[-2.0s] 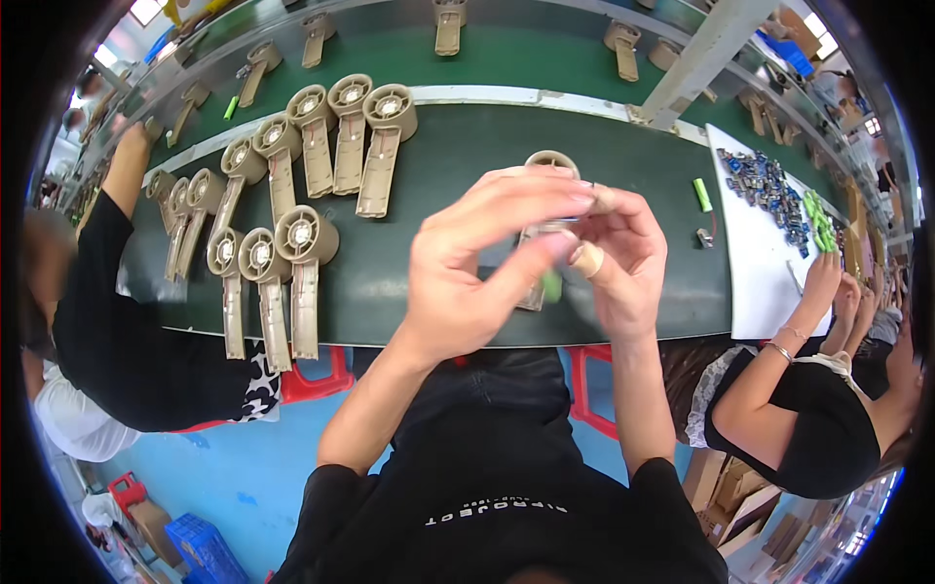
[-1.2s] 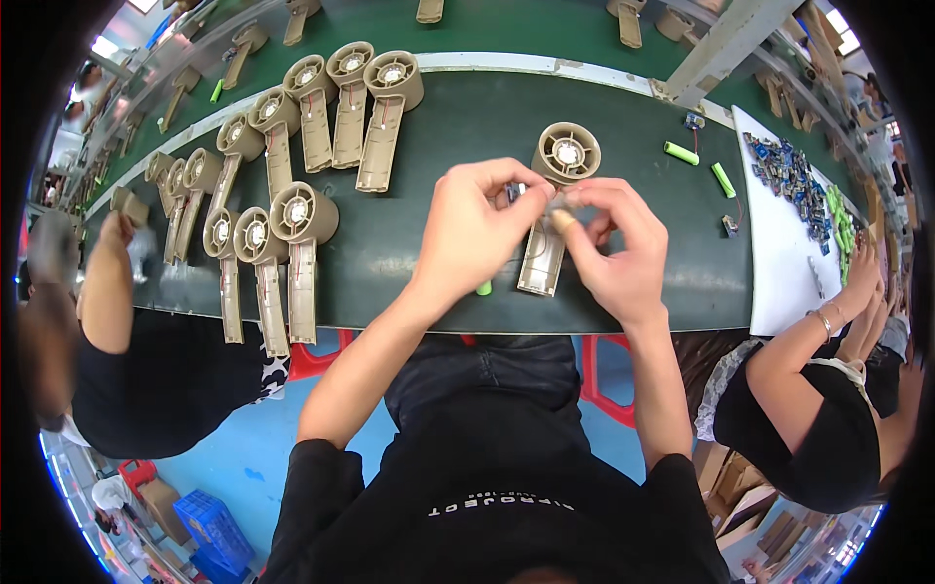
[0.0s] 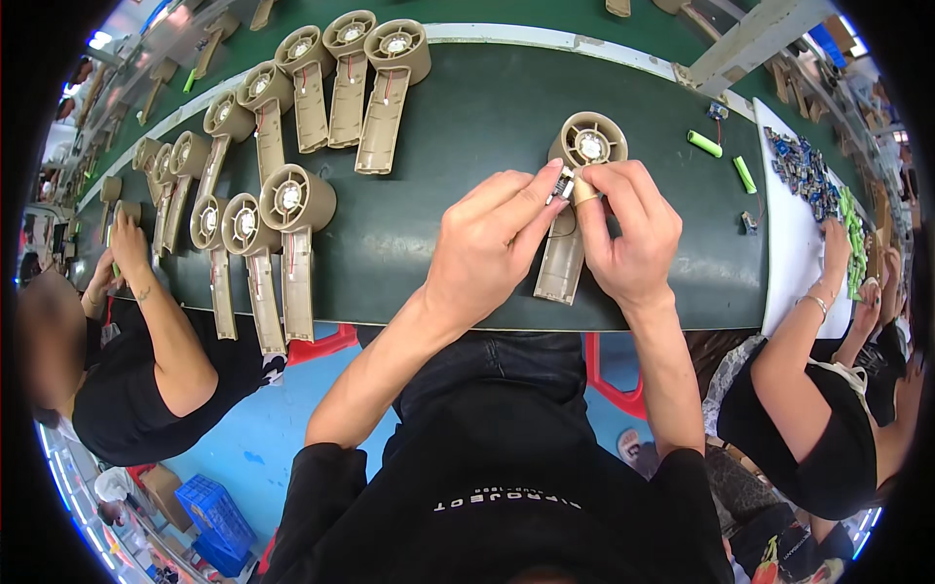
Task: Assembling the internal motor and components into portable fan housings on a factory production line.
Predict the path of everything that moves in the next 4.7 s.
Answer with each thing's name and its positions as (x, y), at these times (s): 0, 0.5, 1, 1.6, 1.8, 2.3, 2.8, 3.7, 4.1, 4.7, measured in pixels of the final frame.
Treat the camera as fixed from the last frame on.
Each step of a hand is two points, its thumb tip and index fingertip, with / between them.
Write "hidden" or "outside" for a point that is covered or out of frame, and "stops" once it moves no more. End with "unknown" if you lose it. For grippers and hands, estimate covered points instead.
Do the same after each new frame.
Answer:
beige fan housing: (574, 204) (572, 209) (565, 193) outside (269, 1) (241, 15) stops
beige fan housing: hidden hidden hidden (225, 21) (225, 21) (215, 33) (362, 46) (556, 187) stops
green battery with circuit board: (561, 187) (560, 195) (546, 185) (246, 23) (262, 8) (229, 42) (229, 42) (229, 42) (229, 42) hidden
green battery with circuit board: (707, 137) (707, 137) (707, 137) (707, 137) (707, 137) (707, 137) (707, 137) (690, 121) (529, 241) (493, 206)
left hand: (551, 203)/(560, 163) (549, 210)/(563, 171) (547, 209)/(550, 165) outside (285, 14)/(269, 3) (204, 62)/(199, 67) (246, 148)/(261, 162) (535, 193)/(528, 164) (545, 192)/(563, 125) (539, 165)/(533, 185)
right hand: (589, 184)/(589, 171) (587, 192)/(588, 181) (576, 181)/(575, 171) (605, 194)/(613, 160) (604, 198)/(613, 166) (599, 204)/(605, 176) (737, 173)/(737, 166) (721, 126)/(745, 97) (635, 184)/(648, 137) (566, 194)/(569, 170)

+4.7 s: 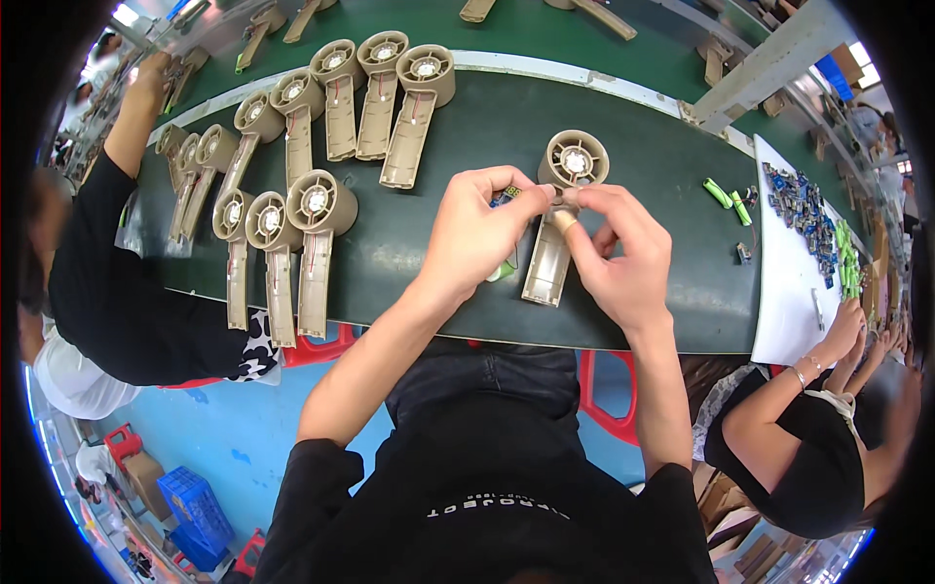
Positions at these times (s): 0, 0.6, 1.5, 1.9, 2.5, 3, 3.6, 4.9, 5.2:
beige fan housing: (561, 213) (562, 215) (562, 230) (563, 233) (559, 235) (560, 241) (552, 242) (258, 27) (248, 35)
green battery with circuit board: (504, 226) (506, 237) (502, 218) (528, 214) (512, 234) (534, 231) (543, 231) (241, 48) (225, 61)
left hand: (549, 192)/(542, 209) (531, 195)/(544, 195) (519, 196)/(523, 173) (546, 228)/(548, 220) (541, 210)/(554, 217) (532, 247)/(543, 203) (533, 249)/(545, 208) (265, 36)/(252, 29) (222, 61)/(209, 69)
right hand: (572, 220)/(576, 198) (568, 205)/(570, 198) (575, 220)/(570, 210) (566, 232)/(565, 219) (574, 221)/(570, 209) (572, 225)/(570, 213) (566, 226)/(564, 217) (601, 220)/(612, 186) (608, 228)/(622, 202)

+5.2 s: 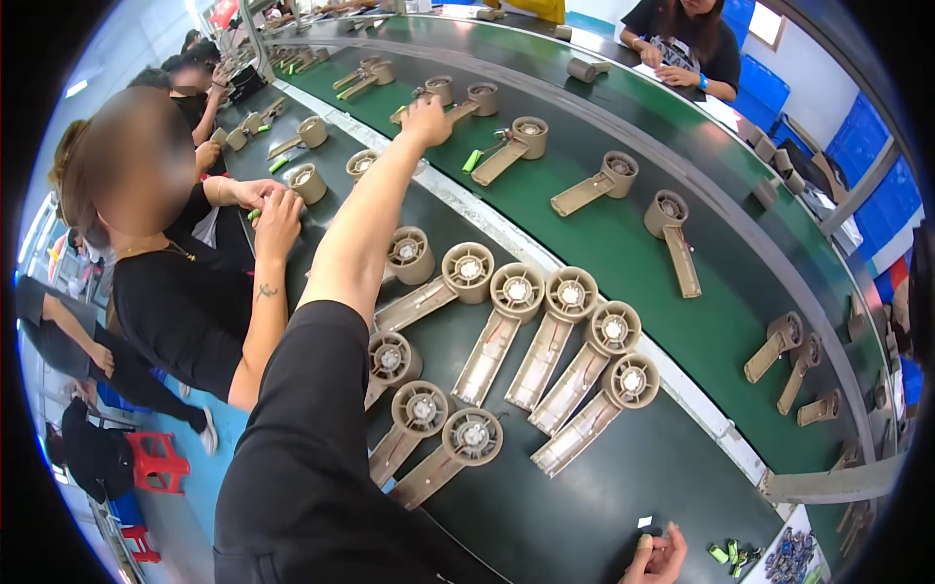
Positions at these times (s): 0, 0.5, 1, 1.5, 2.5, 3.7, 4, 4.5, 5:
beige fan housing: (469, 105) (481, 68) (615, 521) (614, 535) (609, 559) (609, 559) (609, 559) (609, 564) (604, 568)
green battery with circuit board: (720, 553) (720, 553) (720, 553) (730, 583) (601, 520) (566, 556) (579, 545) (584, 550) (585, 554)
left hand: (463, 117)/(446, 111) (454, 104)/(458, 95) (558, 546)/(597, 529) (573, 569)/(600, 546) (595, 536)/(596, 524) (594, 523)/(605, 517) (584, 522)/(611, 507) (586, 528)/(612, 512) (582, 524)/(614, 519)
right hand: (644, 539)/(668, 526) (638, 528)/(655, 517) (752, 552)/(766, 553) outside/(772, 582) (611, 540)/(619, 522) (604, 528)/(606, 520) (604, 531)/(609, 526) (610, 530)/(618, 525) (613, 531)/(617, 531)

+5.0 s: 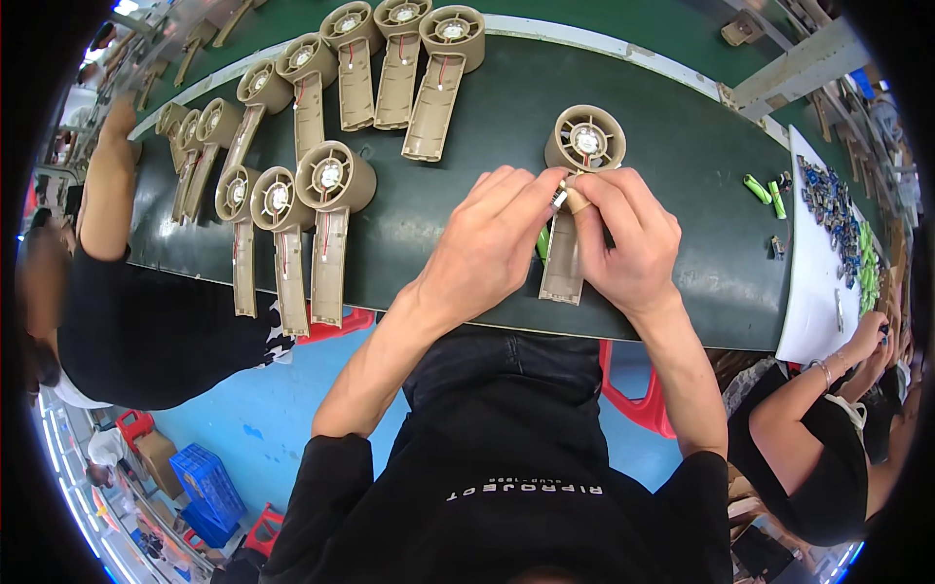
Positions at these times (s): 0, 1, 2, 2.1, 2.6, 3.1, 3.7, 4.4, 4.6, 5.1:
beige fan housing: (574, 200) outside outside stops
pair of beige fan housings: hidden (219, 20) outside outside (640, 17) (694, 125) (735, 241) (535, 497) hidden hidden
beige fan housing: hidden outside outside outside outside outside (702, 195) (540, 489) hidden hidden
beige fan housing: hidden outside outside outside outside outside outside outside outside (317, 31)
green battery with circuit board: (551, 219) outside outside outside outside outside hidden hidden hidden hidden
left hand: (537, 209)/(562, 171) outside (225, 28)/(214, 31) (240, 5)/(227, 8) (559, 60)/(563, 1) outside (619, 205)/(605, 141) outside outside (333, 102)/(289, 68)
right hand: (581, 195)/(580, 184) (612, 199)/(623, 159) (624, 196)/(629, 173) (613, 169)/(608, 155) outside (671, 106)/(657, 85) (690, 228)/(719, 193) (514, 490)/(519, 487) (497, 462)/(501, 459) (609, 434)/(603, 434)

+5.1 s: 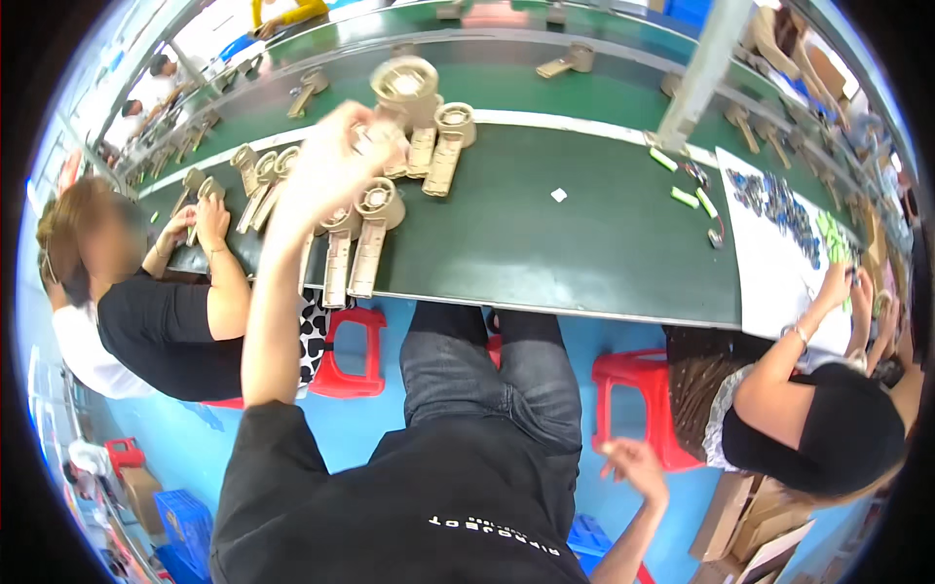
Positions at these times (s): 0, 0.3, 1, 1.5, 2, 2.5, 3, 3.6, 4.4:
beige fan housing: (394, 105) (320, 111) (285, 241) (280, 231) stops
beige fan housing: (565, 61) (565, 61) (386, 63) (515, 178) (518, 216) stops
green battery with circuit board: (687, 197) (687, 197) (687, 197) (687, 197) (687, 197) (626, 222) (606, 188) (608, 207) (575, 200)
green battery with circuit board: hidden hidden hidden hidden (698, 190) (613, 202) (594, 184) (584, 216) (584, 216)
left hand: (398, 143)/(371, 125) (330, 138)/(309, 128) (293, 266)/(277, 254) (373, 217)/(374, 190) (514, 234)/(502, 181) (509, 236)/(502, 182) (502, 204)/(495, 175) (541, 201)/(542, 175) (540, 202)/(553, 185)
right hand: (603, 450)/(598, 455) (486, 117)/(487, 136) (377, 74)/(375, 74) (510, 222)/(508, 222) (717, 166)/(722, 162) (631, 195)/(627, 196) (621, 196)/(615, 169) (622, 203)/(615, 181) (599, 213)/(599, 183)

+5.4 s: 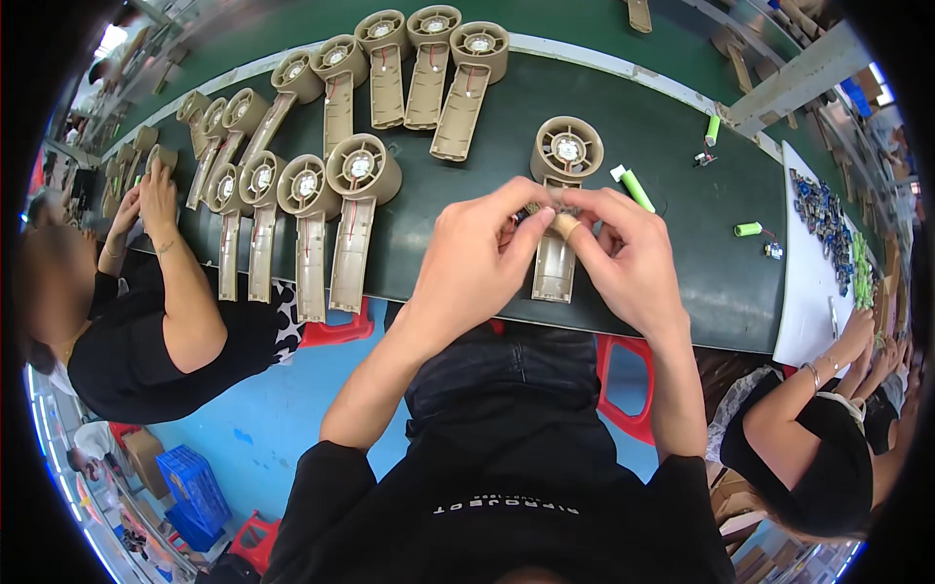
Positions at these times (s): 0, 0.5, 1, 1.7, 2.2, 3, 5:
beige fan housing: (561, 204) (561, 204) (562, 207) (553, 208) (549, 210) outside outside
green battery with circuit board: (526, 215) (519, 198) (527, 222) (541, 207) (545, 211) outside outside
green battery with circuit board: (754, 234) (754, 234) (754, 234) (754, 234) (754, 234) (754, 234) (706, 218)
left hand: (546, 220)/(546, 206) (519, 209)/(523, 183) (532, 228)/(547, 186) (533, 224)/(539, 186) (533, 227)/(543, 191) outside (601, 233)/(625, 186)
right hand: (574, 228)/(565, 203) (563, 209)/(562, 200) (567, 210)/(558, 204) (566, 208)/(562, 193) (567, 212)/(562, 198) (608, 204)/(614, 172) (736, 190)/(724, 169)

